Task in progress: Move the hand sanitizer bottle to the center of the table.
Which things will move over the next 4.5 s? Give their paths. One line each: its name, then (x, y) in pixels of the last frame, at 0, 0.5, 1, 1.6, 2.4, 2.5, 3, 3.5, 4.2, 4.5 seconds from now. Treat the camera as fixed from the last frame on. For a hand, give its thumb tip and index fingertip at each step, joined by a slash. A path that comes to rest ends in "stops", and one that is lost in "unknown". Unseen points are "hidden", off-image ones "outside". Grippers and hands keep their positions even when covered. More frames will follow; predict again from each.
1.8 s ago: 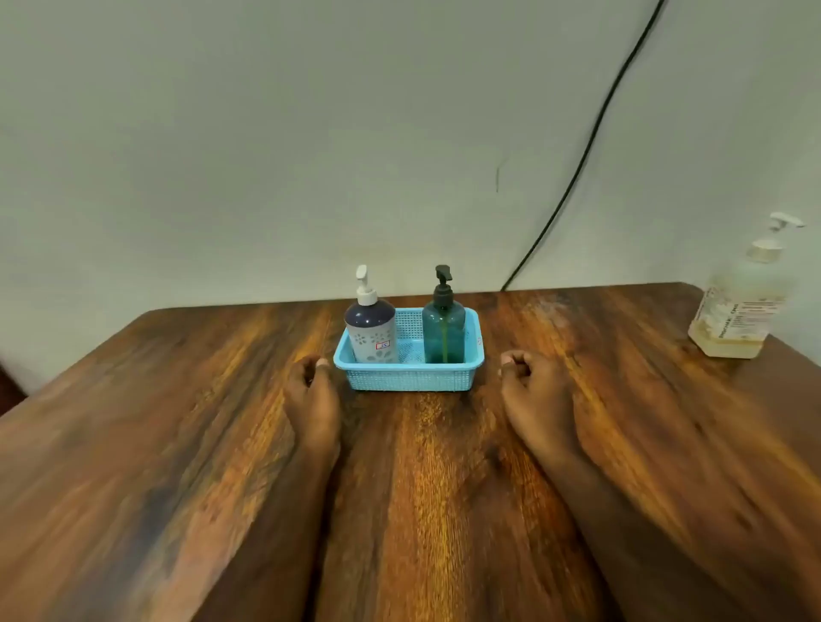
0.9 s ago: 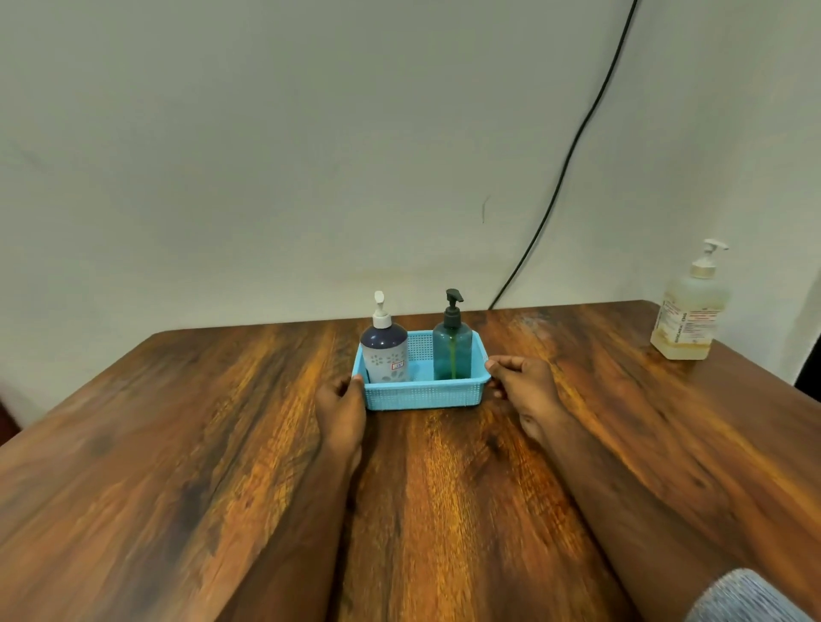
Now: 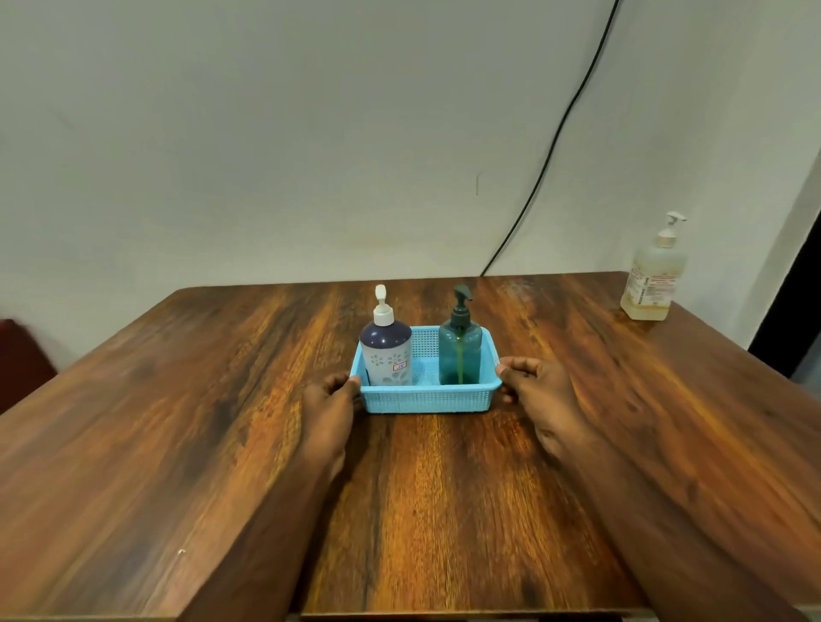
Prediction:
white translucent sanitizer bottle: (653, 282) (653, 282) (653, 282) (653, 282) (653, 283) (654, 286) (686, 332) (704, 373) stops
white pump with tube: (667, 235) (667, 235) (667, 235) (667, 235) (669, 235) (669, 239) (707, 272) (730, 306) stops
left hand: (354, 378)/(366, 377) (350, 388)/(360, 386) (503, 345)/(503, 353) (596, 287)/(597, 291) (588, 286)/(589, 290) (588, 285)/(590, 290) (611, 309)/(607, 325) (628, 328)/(626, 340) (500, 366)/(503, 380) (442, 382)/(435, 388)
right hand: (500, 368)/(495, 366) (505, 382)/(500, 379) (556, 350)/(558, 349) (670, 304)/(695, 293) (636, 278)/(678, 275) (635, 281)/(679, 277) (669, 328)/(723, 311) (684, 373)/(752, 352) (531, 363)/(545, 339) (441, 362)/(475, 329)

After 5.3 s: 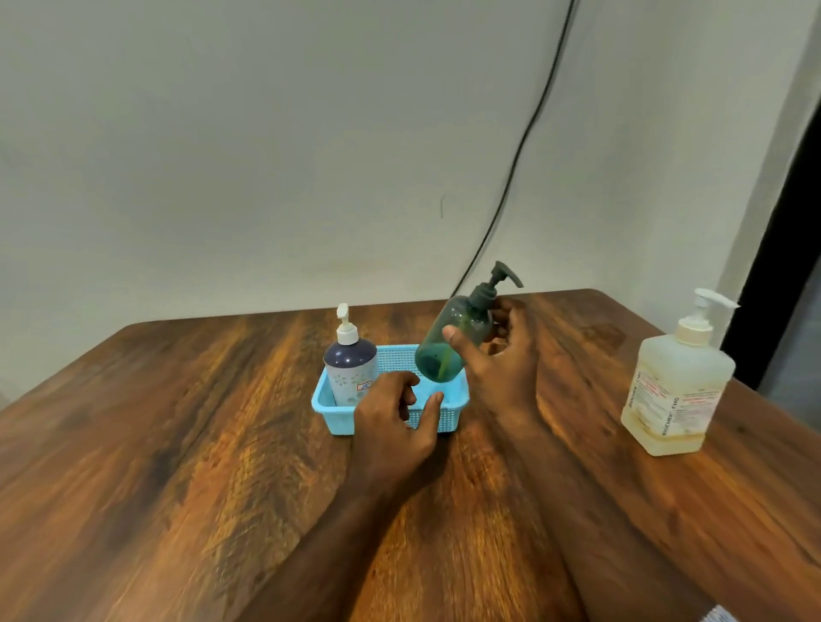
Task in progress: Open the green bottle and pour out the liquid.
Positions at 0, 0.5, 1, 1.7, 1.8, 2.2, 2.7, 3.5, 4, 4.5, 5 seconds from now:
green plastic bottle: (452, 340) (518, 420) (501, 419) (494, 425) (492, 426) (489, 424) (485, 425) (483, 423) (484, 422) (456, 429) (409, 424)
green pump with yellow tube: (486, 292) (534, 378) (531, 378) (511, 371) (515, 363) (503, 365) (501, 362) (497, 362) (498, 357) (534, 302) (472, 397)
left hand: (441, 394)/(423, 384) (530, 443)/(510, 374) (537, 443)/(508, 371) (518, 432)/(502, 374) (517, 432)/(499, 370) (509, 428)/(493, 375) (512, 429)/(493, 371) (506, 427)/(488, 373) (508, 429)/(488, 371) (484, 439)/(453, 378) (438, 431)/(394, 380)
right hand: (449, 328)/(482, 302) (500, 425)/(534, 368) (517, 387)/(535, 373) (515, 372)/(525, 350) (496, 366)/(528, 344) (505, 368)/(542, 338) (492, 373)/(533, 345) (489, 373)/(534, 345) (498, 371)/(533, 343) (533, 316)/(567, 304) (464, 412)/(487, 380)

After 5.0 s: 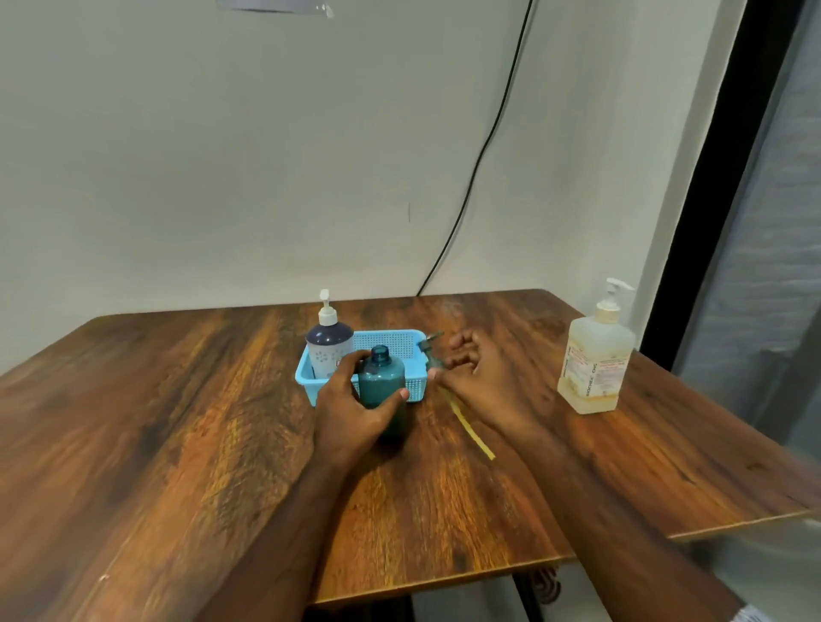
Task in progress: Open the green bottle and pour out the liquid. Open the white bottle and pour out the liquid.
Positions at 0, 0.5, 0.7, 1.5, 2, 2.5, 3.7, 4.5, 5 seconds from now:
green plastic bottle: (382, 390) (353, 399) (354, 398) (352, 406) stops
green pump with yellow tube: (436, 365) (413, 425) (401, 415) (406, 421) (398, 420) stops
white translucent sanitizer bottle: (595, 364) (595, 364) (595, 364) (595, 364) (595, 364) (597, 361) (505, 373) stops
white pump with tube: (608, 307) (608, 307) (608, 307) (608, 307) (608, 307) (608, 307) (515, 309) stops
left hand: (407, 391)/(371, 351) (373, 406)/(338, 357) (380, 408)/(340, 356) (371, 393)/(326, 368) (515, 376)/(497, 362) (529, 377)/(517, 360) (521, 378)/(500, 345) (511, 384)/(499, 349) (513, 384)/(503, 349)
right hand: (429, 374)/(448, 348) (406, 444)/(416, 421) (397, 422)/(407, 410) (412, 423)/(423, 418) (524, 375)/(530, 381) (569, 373)/(621, 354) (490, 316)/(516, 302) (513, 316)/(518, 298) (516, 312)/(533, 295)

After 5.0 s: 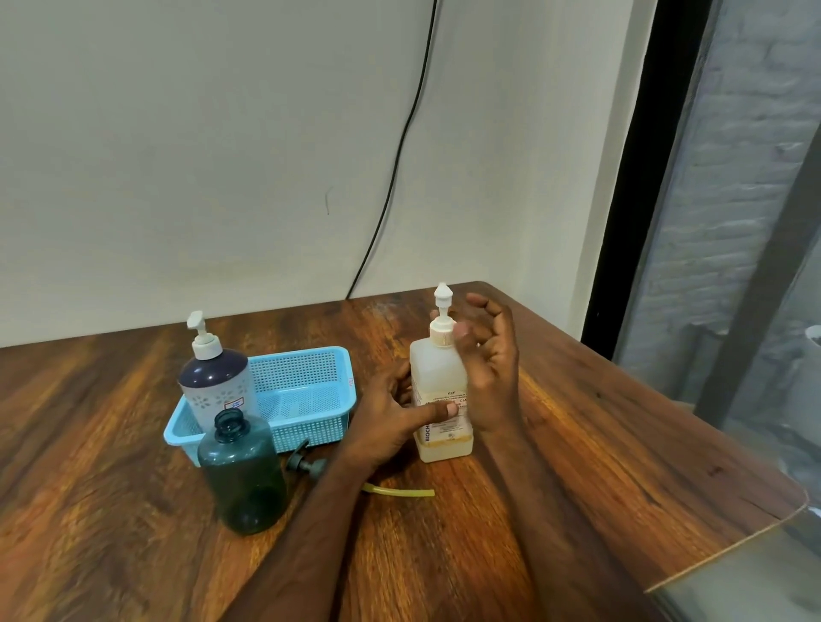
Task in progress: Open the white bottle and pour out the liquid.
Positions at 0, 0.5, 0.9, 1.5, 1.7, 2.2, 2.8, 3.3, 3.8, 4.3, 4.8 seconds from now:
white pump with tube: (443, 324) (445, 323) (444, 326) (445, 324) (445, 324) (445, 321) (472, 251) (560, 192) (529, 382) (506, 423) (535, 445)
left hand: (452, 411)/(439, 366) (453, 410)/(439, 364) (451, 412)/(439, 367) (451, 410)/(438, 365) (453, 410)/(437, 367) (452, 411)/(438, 367) (453, 412)/(436, 366) (441, 385)/(433, 353) (437, 378)/(438, 353) (438, 376)/(433, 354) (397, 369)/(382, 330)
right hand: (448, 324)/(468, 299) (437, 329)/(468, 298) (454, 322)/(472, 294) (430, 332)/(471, 305) (454, 327)/(472, 310) (435, 331)/(471, 312) (464, 265)/(508, 244) (559, 185)/(590, 199) (521, 393)/(530, 366) (495, 437)/(505, 401) (442, 432)/(478, 366)

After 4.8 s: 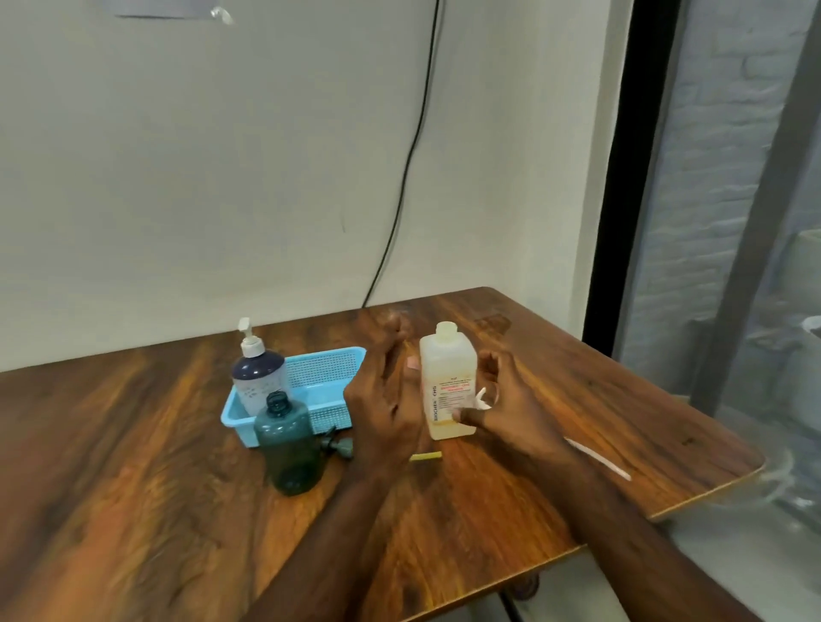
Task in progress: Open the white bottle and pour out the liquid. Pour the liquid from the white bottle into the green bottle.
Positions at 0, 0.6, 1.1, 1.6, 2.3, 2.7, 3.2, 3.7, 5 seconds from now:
green plastic bottle: (289, 445) (286, 439) (302, 414) (400, 376) (407, 384) (403, 388) (399, 392) (398, 393) (393, 395)
white translucent sanitizer bottle: (449, 383) (451, 383) (452, 383) (455, 385) (446, 340) (447, 348) (447, 351) (446, 349) (440, 346)
left hand: (408, 354)/(395, 324) (312, 432)/(245, 397) (336, 422)/(293, 384) (426, 387)/(387, 343) (434, 388)/(409, 347) (424, 389)/(399, 360) (416, 392)/(392, 360) (414, 396)/(388, 362) (408, 395)/(384, 360)
right hand: (448, 409)/(477, 355) (431, 402)/(462, 359) (433, 404)/(462, 360) (430, 398)/(474, 352) (420, 363)/(461, 315) (426, 373)/(459, 324) (431, 376)/(459, 329) (436, 374)/(456, 325) (433, 369)/(449, 319)

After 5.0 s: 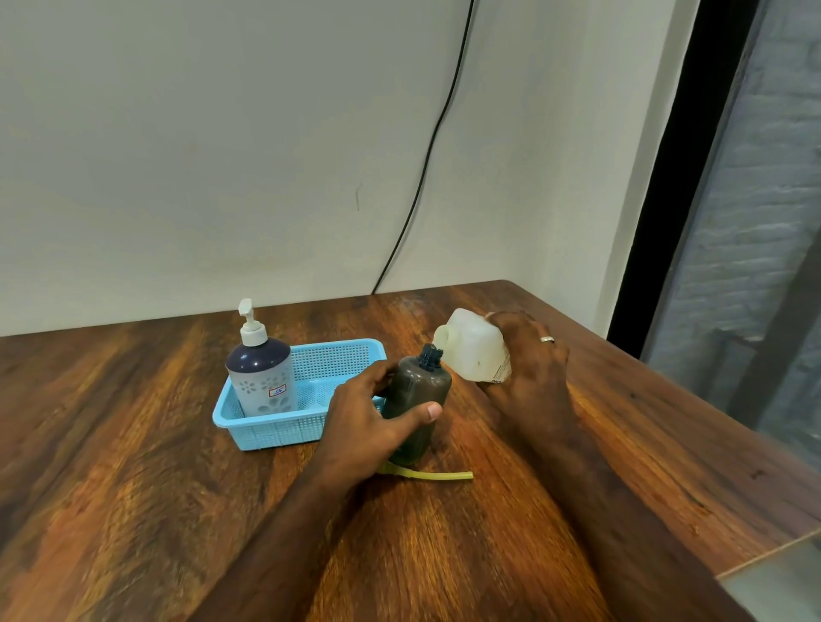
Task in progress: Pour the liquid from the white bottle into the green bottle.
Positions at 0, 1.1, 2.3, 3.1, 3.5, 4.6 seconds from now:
left hand: (438, 404)/(407, 359) (440, 408)/(409, 360) (437, 410)/(408, 362) (436, 415)/(409, 363) (435, 419)/(410, 365) (442, 421)/(416, 371)

